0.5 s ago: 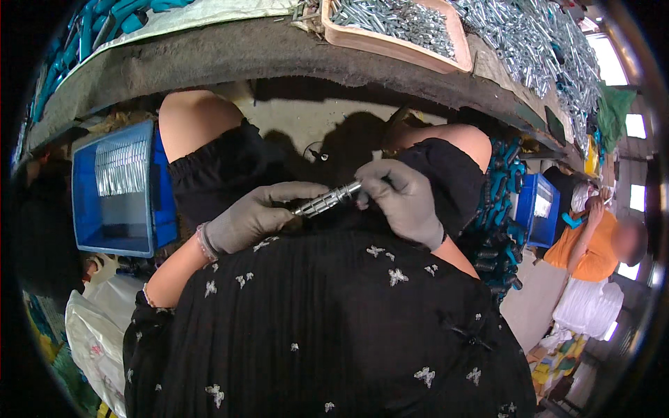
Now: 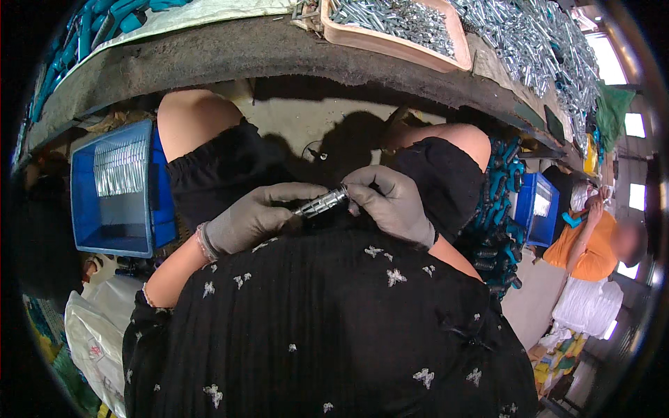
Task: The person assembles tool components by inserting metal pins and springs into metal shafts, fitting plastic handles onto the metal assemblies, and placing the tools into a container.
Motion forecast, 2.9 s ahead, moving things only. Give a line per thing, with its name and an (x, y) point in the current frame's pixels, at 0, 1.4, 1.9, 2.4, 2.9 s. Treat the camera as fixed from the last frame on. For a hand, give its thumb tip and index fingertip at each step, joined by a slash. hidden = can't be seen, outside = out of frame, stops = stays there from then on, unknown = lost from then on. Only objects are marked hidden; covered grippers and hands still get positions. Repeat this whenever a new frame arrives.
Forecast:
right hand: (350, 190)/(344, 187) (349, 184)/(346, 191) (361, 185)/(359, 202) (355, 184)/(353, 198) (349, 190)/(349, 198)

